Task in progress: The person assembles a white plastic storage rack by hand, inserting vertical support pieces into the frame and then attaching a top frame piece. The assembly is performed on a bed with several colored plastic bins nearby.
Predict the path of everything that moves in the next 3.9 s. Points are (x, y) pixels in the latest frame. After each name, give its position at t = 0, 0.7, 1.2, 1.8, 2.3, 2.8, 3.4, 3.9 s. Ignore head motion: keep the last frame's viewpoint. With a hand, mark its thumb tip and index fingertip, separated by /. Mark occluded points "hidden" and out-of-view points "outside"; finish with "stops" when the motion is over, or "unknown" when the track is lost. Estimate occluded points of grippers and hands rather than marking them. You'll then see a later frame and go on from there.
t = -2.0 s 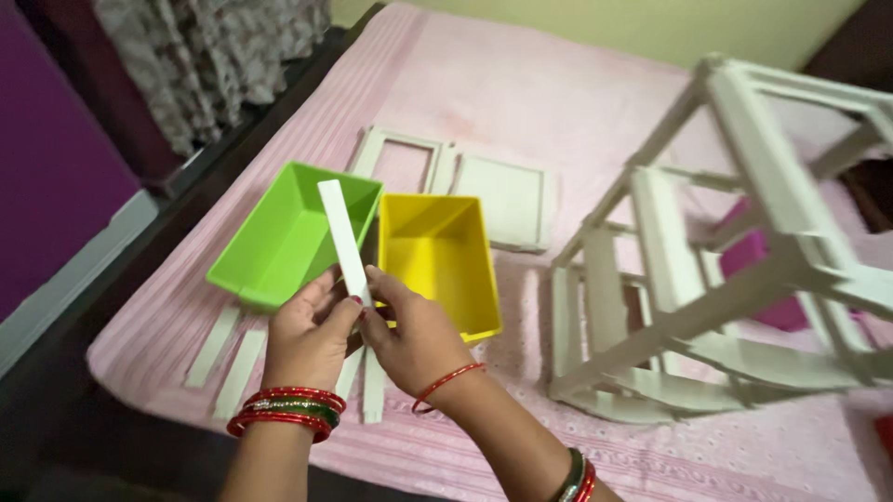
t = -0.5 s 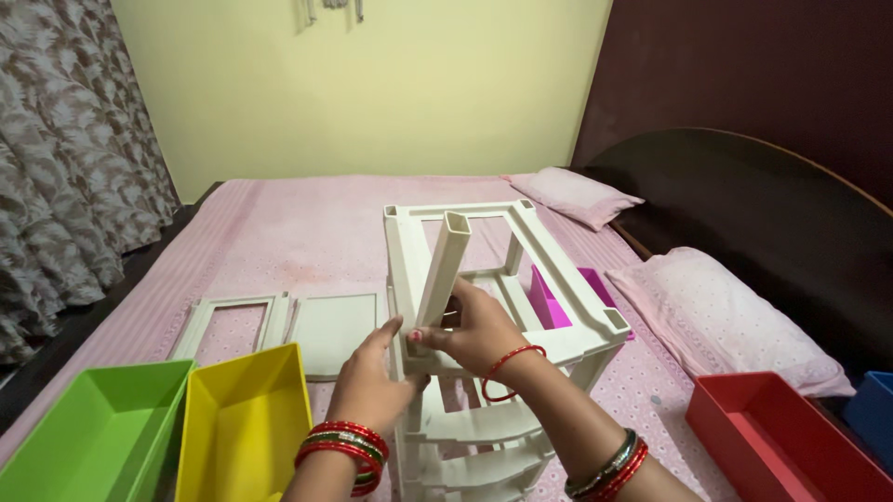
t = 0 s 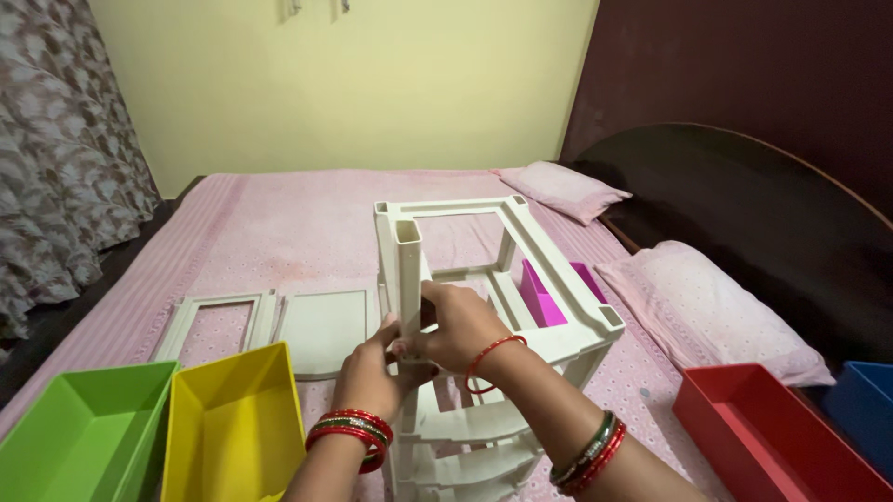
white plastic support post: (409, 283) (413, 300) (413, 299) (408, 306) stops
left hand: (437, 370)/(409, 318) (438, 375)/(401, 329) (425, 378)/(407, 329) (351, 417)/(328, 362) outside/(144, 460) outside outside outside
right hand: (400, 352)/(414, 321) (408, 367)/(409, 329) (402, 366)/(411, 327) (359, 414)/(364, 389) outside/(172, 489) outside outside outside

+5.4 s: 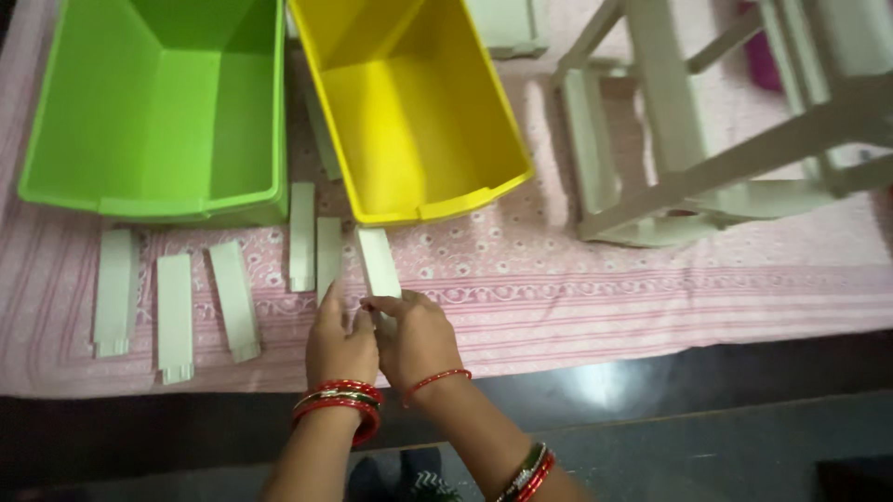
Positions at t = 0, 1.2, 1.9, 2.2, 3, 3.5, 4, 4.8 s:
white plastic support post: (380, 271) outside outside outside outside outside outside outside
left hand: (364, 311)/(337, 279) outside/(881, 80) outside outside outside outside outside outside
right hand: (377, 325)/(370, 303) outside outside outside outside outside outside outside

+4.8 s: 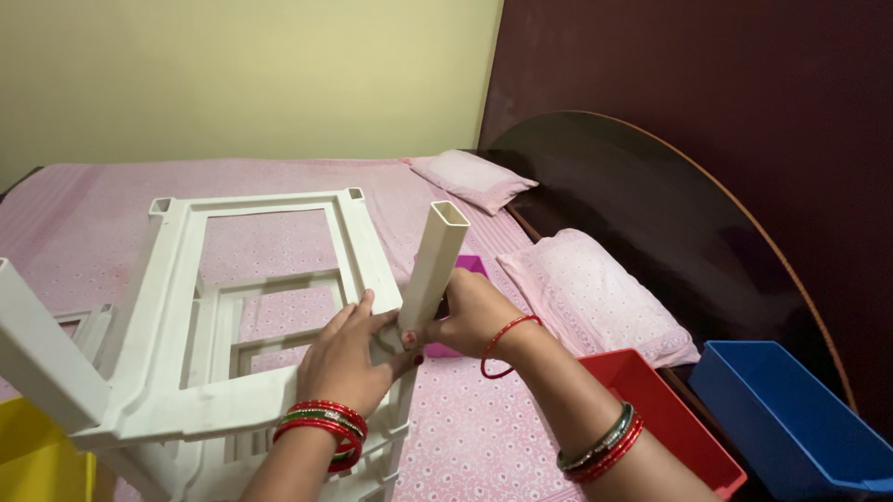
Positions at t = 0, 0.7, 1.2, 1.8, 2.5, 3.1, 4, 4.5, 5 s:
white plastic support post: (431, 271) (431, 273) (417, 272) (420, 286) (420, 284) (429, 293) (429, 293) hidden hidden
left hand: (420, 357)/(398, 314) (431, 356)/(402, 315) (418, 359)/(402, 321) (411, 365)/(398, 308) (397, 368)/(379, 303) (256, 439)/(239, 370) outside outside outside
right hand: (414, 342)/(414, 309) (416, 346)/(415, 315) (410, 346)/(414, 312) (407, 358)/(413, 322) (394, 366)/(426, 312) (260, 443)/(269, 375) outside outside outside

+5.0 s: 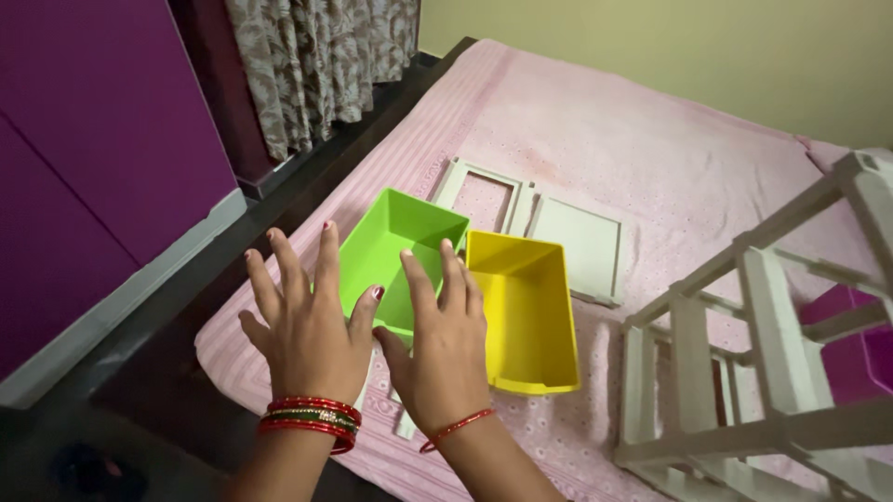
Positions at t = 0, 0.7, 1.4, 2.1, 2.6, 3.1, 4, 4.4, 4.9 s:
white plastic support post: (335, 365) (335, 365) (335, 365) (331, 363) (303, 312) (333, 244) (835, 247) outside outside
left hand: (376, 293)/(327, 225) (310, 342)/(280, 298) (336, 399)/(321, 371) (338, 396)/(322, 389) (322, 348)/(309, 335) (358, 286)/(353, 256) (786, 288)/(770, 227) outside/(892, 229) outside
right hand: (380, 334)/(410, 254) (315, 380)/(323, 317) (341, 425)/(339, 378) (340, 421)/(339, 380) (315, 381)/(316, 324) (347, 317)/(344, 250) (824, 287)/outside outside outside

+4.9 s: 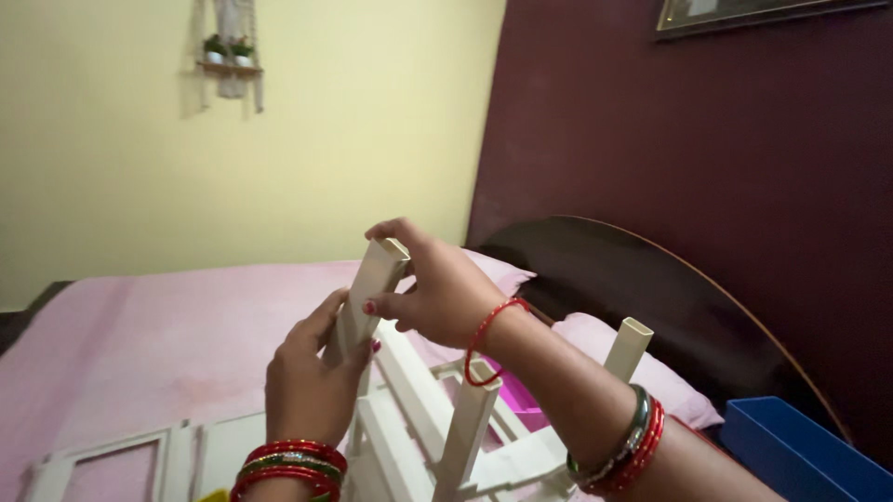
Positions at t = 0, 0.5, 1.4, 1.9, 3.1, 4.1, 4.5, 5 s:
white plastic support post: (366, 300) (405, 283) (383, 282) (375, 286) (362, 289) stops
left hand: (376, 335)/(346, 290) (405, 314)/(378, 285) (403, 337)/(355, 316) (401, 342)/(361, 325) (398, 342)/(360, 326) (395, 338)/(360, 320) (395, 341)/(354, 324) (394, 341)/(327, 321)
right hand: (370, 311)/(373, 241) (414, 278)/(423, 245) (387, 272)/(383, 236) (376, 278)/(364, 242) (352, 293)/(367, 278) (351, 299)/(353, 275) (362, 294)/(371, 284) (356, 299)/(367, 288)

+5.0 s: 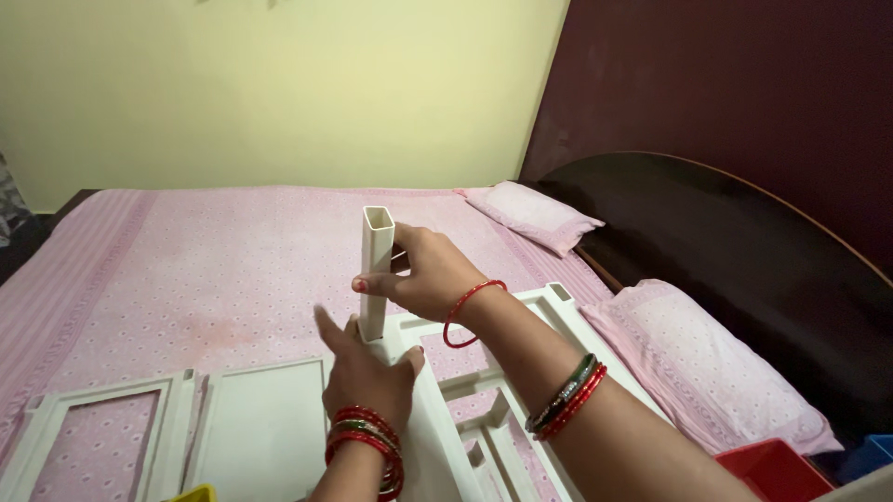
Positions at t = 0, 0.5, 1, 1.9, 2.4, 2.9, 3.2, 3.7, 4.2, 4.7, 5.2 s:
white plastic support post: (374, 272) (368, 267) (373, 251) (340, 273) (340, 273) (340, 273) (340, 273) (340, 273) (340, 273) (340, 273) hidden
left hand: (418, 352)/(315, 309) (414, 347)/(331, 304) (421, 333)/(336, 290) (324, 353)/(139, 232) unknown
right hand: (356, 288)/(379, 262) (346, 287)/(371, 260) (356, 295)/(384, 234) (203, 395)/(231, 220) unknown

